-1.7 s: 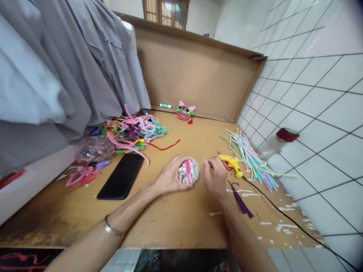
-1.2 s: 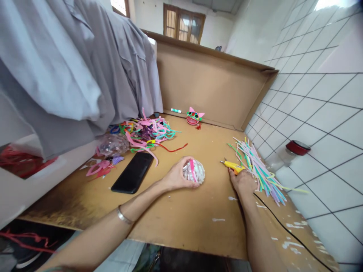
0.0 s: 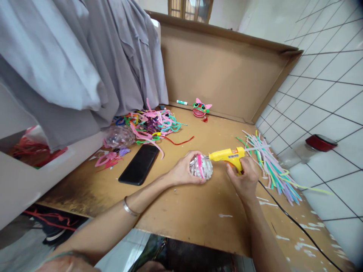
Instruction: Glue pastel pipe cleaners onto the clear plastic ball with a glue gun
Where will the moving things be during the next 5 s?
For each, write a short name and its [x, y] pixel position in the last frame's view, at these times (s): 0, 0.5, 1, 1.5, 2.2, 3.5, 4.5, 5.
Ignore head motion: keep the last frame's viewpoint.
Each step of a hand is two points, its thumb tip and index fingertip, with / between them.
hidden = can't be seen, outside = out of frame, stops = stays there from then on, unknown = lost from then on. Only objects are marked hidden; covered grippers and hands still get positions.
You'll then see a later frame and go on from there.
yellow glue gun: [230, 156] [229, 156] [229, 155] [229, 155] [229, 156] [245, 155] [238, 162] [242, 165]
right hand: [230, 164]/[234, 166] [230, 164]/[233, 166] [230, 164]/[233, 167] [231, 164]/[234, 169] [231, 164]/[233, 167] [240, 161]/[249, 163] [238, 160]/[240, 161] [214, 167]/[209, 166]

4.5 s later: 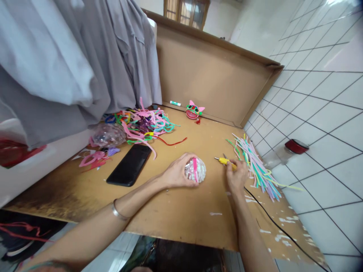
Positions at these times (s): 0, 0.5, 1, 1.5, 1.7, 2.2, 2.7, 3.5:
right hand: [228, 161]/[229, 162] [206, 167]/[201, 166] [206, 167]/[200, 164] [203, 168]/[198, 167] stops

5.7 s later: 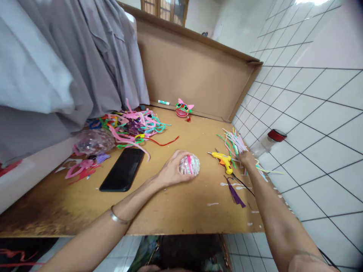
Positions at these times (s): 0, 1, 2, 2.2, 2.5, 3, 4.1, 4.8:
pale pink pipe cleaner: hidden [221, 136] [191, 188] stops
right hand: [240, 155]/[240, 154] [216, 157]/[218, 148] [199, 158]/[196, 155] [202, 158]/[197, 154] [198, 162]/[191, 158] [196, 162]/[189, 160] stops

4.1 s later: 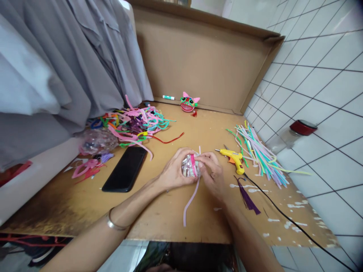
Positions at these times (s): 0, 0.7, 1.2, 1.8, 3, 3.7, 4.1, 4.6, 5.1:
yellow glue gun: [234, 157] [234, 157] [234, 157] [231, 155] [223, 150] [220, 151] stops
right hand: [201, 163]/[192, 161] [201, 163]/[193, 161] [201, 163]/[193, 162] [227, 157]/[240, 159] [223, 158]/[227, 156] [221, 158]/[224, 155] stops

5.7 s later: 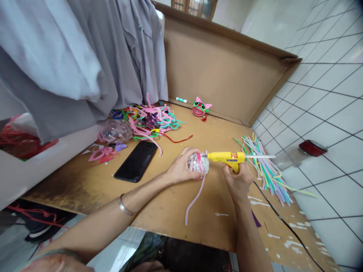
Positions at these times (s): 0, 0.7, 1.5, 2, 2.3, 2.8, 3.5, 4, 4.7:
yellow glue gun: [229, 158] [230, 158] [229, 158] [229, 158] [229, 158] [229, 158] [229, 158] [229, 158] [238, 153]

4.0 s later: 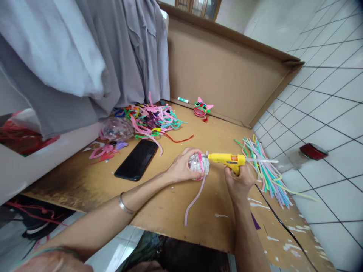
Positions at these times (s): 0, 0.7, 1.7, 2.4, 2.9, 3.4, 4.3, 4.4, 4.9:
clear plastic ball with pink stripe: [199, 165] [199, 164] [198, 165] [198, 165] [198, 166] [198, 166] [207, 157] [206, 158] [210, 167]
yellow glue gun: [230, 159] [239, 155] [243, 164] [245, 162] [246, 173] [253, 175] stops
pale pink pipe cleaner: [199, 193] [199, 193] [199, 193] [199, 193] [199, 193] [199, 193] [187, 187] [212, 148] [308, 201]
left hand: [201, 175]/[202, 155] [202, 175]/[201, 155] [200, 175]/[200, 156] [200, 174]/[200, 156] [200, 174]/[201, 156] [201, 174]/[200, 156] [212, 162]/[206, 147] [211, 163]/[205, 148] [214, 172]/[211, 155]
right hand: [231, 167]/[232, 169] [233, 162]/[237, 165] [241, 167]/[247, 168] [240, 166]/[247, 168] [244, 176]/[251, 177] [231, 171]/[228, 166] [213, 178]/[209, 179] [224, 174]/[219, 173] [251, 168]/[241, 165]

